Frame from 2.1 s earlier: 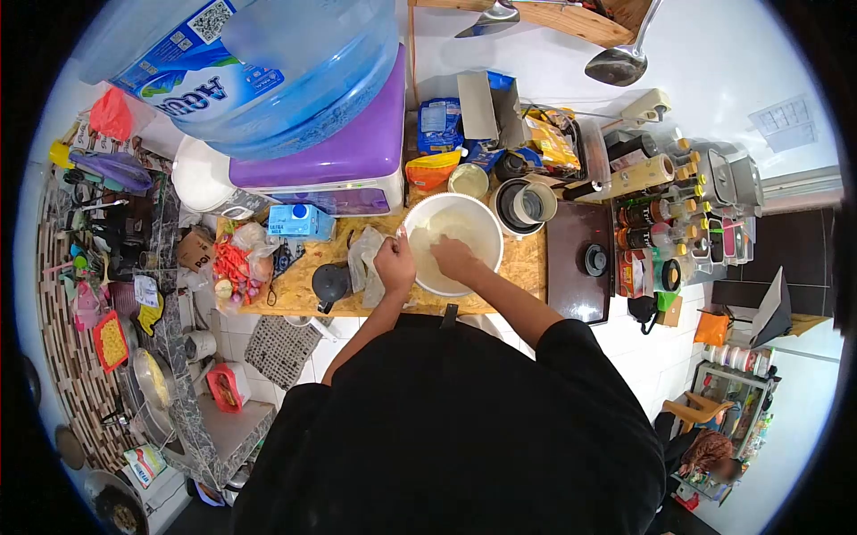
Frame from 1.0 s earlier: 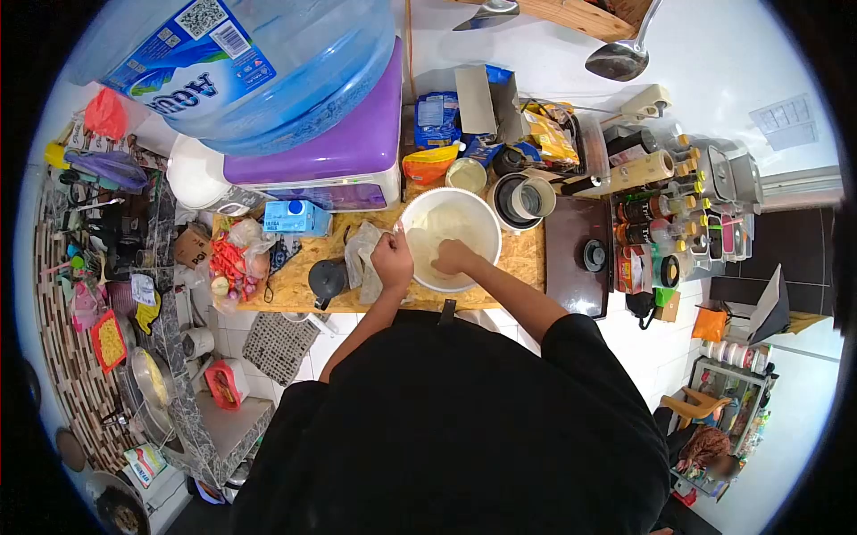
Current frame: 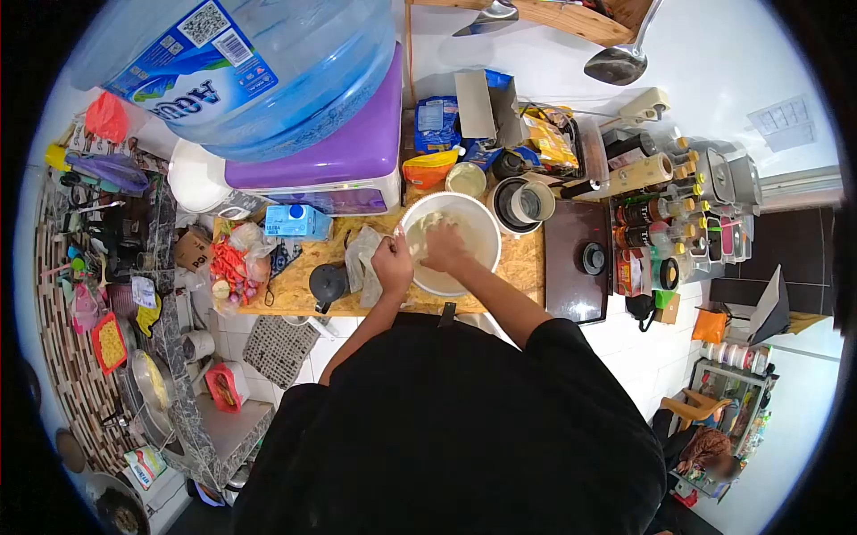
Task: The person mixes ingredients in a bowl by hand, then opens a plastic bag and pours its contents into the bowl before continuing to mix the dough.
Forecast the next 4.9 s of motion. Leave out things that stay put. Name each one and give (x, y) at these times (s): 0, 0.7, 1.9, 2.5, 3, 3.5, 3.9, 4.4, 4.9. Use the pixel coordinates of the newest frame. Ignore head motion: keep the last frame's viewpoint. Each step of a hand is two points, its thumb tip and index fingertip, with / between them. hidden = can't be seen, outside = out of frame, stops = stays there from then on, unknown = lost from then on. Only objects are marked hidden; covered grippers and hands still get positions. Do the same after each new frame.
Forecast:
right hand: (430, 253)/(431, 233) (430, 258)/(435, 235) (436, 268)/(440, 256) (446, 266)/(451, 260) (421, 233)/(413, 238) (434, 235)/(442, 227) (425, 268)/(426, 261) (432, 251)/(431, 239) (441, 269)/(443, 264)

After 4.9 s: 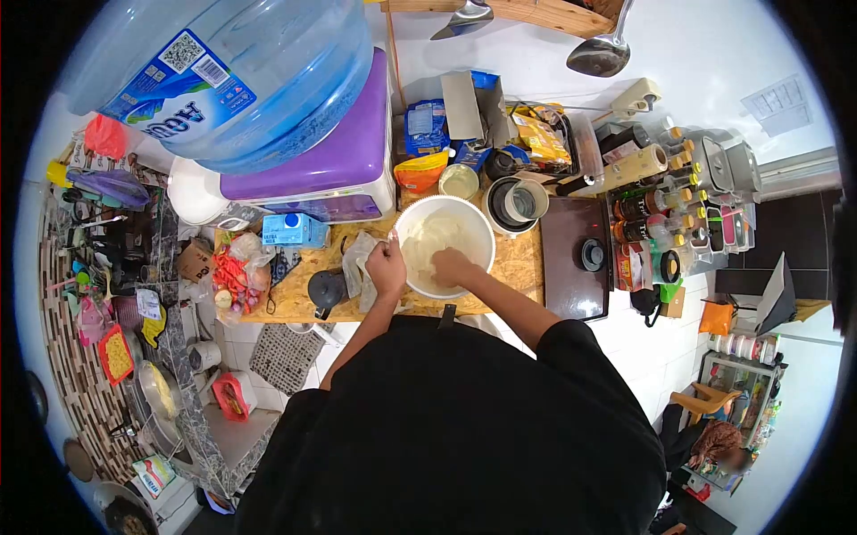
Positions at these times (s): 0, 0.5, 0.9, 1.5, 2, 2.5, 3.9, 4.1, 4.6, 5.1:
left hand: (394, 230)/(393, 252) (393, 230)/(392, 252) (393, 230)/(392, 251) (394, 232)/(389, 254) (399, 234)/(393, 257) (395, 232)/(391, 251) (386, 234)/(390, 255) (380, 254)/(370, 253) (383, 283)/(366, 263) (362, 268)/(346, 247)
right hand: (438, 271)/(440, 266) (423, 240)/(421, 233) (448, 260)/(450, 258) (423, 263)/(421, 251) (444, 260)/(445, 257) (419, 267)/(416, 251) (437, 263)/(442, 254) (441, 252)/(442, 247) (429, 268)/(433, 253) (424, 268)/(426, 251)

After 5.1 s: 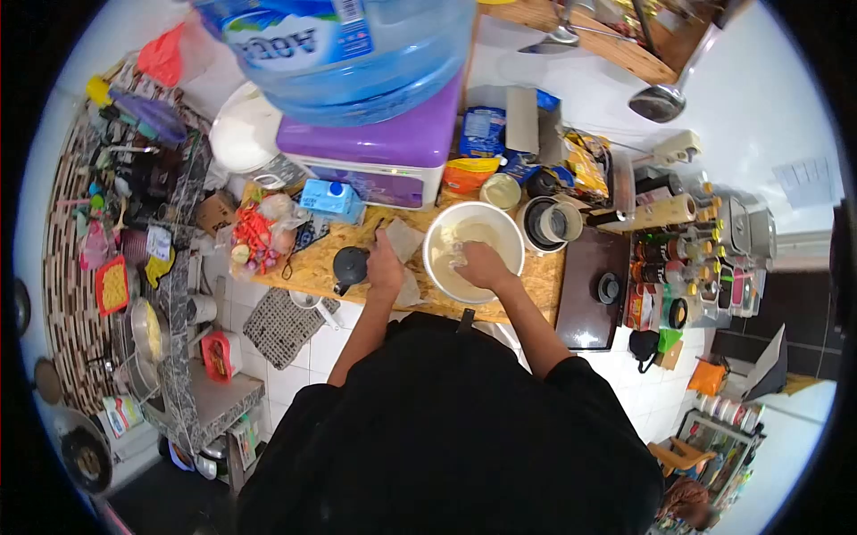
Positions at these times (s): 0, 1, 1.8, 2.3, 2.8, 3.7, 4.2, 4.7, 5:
clear plastic bag of flour: (400, 241) (397, 224) (494, 247) (487, 258) (485, 268) (492, 268) stops
left hand: (392, 252)/(380, 229) (406, 238)/(408, 224) (475, 225)/(482, 216) (463, 229)/(460, 212) (475, 259)/(466, 260) (471, 234)/(472, 244) (476, 233)/(477, 240) (483, 239)/(479, 242) (485, 243)/(479, 238)
right hand: (455, 265)/(459, 249) (459, 263)/(466, 248) (483, 272)/(483, 246) (492, 263)/(484, 254) (491, 258)/(481, 257) (507, 253)/(497, 249) stops

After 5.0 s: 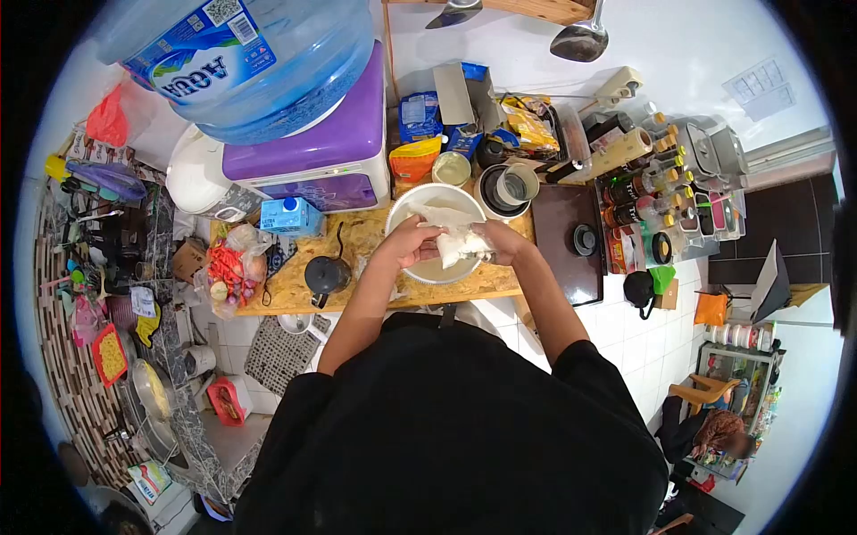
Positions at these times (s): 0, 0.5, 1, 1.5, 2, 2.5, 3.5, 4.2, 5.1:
clear plastic bag of flour: (457, 241) (456, 238) (455, 238) (457, 242) (451, 223) (440, 202) (342, 215) (357, 227) (348, 223)
left hand: (443, 221)/(437, 219) (440, 215)/(446, 225) (417, 209)/(423, 225) (440, 220)/(440, 223) (448, 219)/(446, 212) (431, 220)/(421, 218) (331, 230)/(326, 220) (356, 245)/(347, 239) (393, 241)/(380, 220)
right hand: (469, 221)/(458, 224) (467, 222)/(454, 225) (473, 223)/(460, 225) (470, 241)/(467, 246) (467, 246)/(465, 245) (454, 243)/(451, 232) (379, 241)/(383, 217) (422, 230)/(429, 219) (433, 237)/(438, 225)

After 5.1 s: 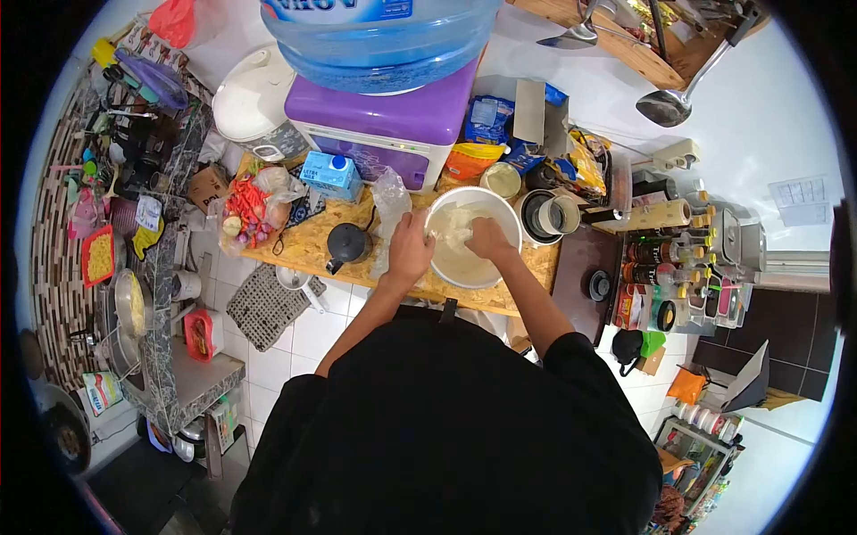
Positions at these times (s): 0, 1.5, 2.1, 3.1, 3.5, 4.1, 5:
right hand: (465, 240)/(473, 229) (468, 247)/(472, 237) (441, 237)/(447, 225) (448, 240)/(449, 228) (452, 258)/(455, 248) (459, 250)/(462, 237) (452, 239)/(458, 222)

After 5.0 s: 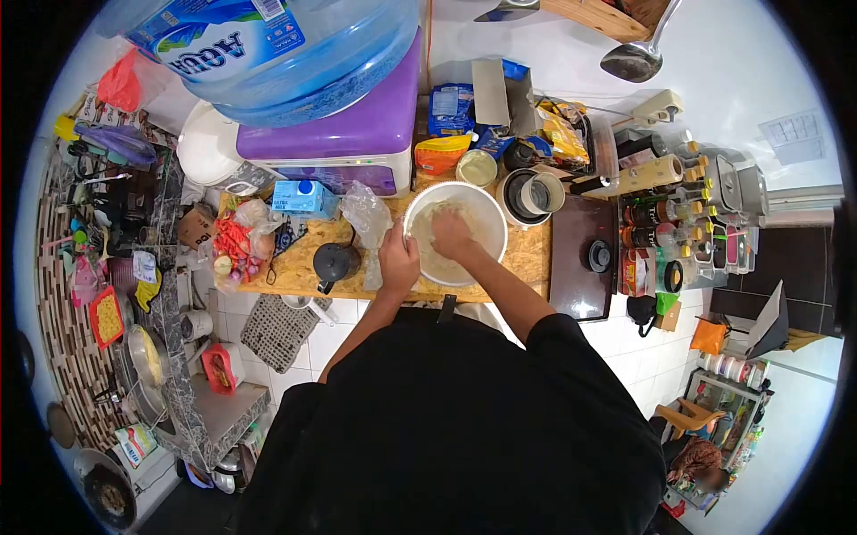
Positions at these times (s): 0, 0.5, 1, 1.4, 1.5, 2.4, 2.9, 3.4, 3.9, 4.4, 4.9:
pale dough: (437, 225) (437, 228) (440, 232) (425, 239) (425, 238) (435, 231) (436, 229) (429, 243) (430, 225) (431, 229) (440, 236)
right hand: (437, 238)/(440, 219) (445, 232)/(442, 225) (441, 254)/(451, 252) (413, 232)/(411, 239) (417, 224)/(414, 232) (449, 232)/(450, 224) (449, 229)/(448, 220) (440, 255)/(442, 247) (427, 240)/(432, 228) (434, 238)/(440, 224) (447, 258)/(453, 253)

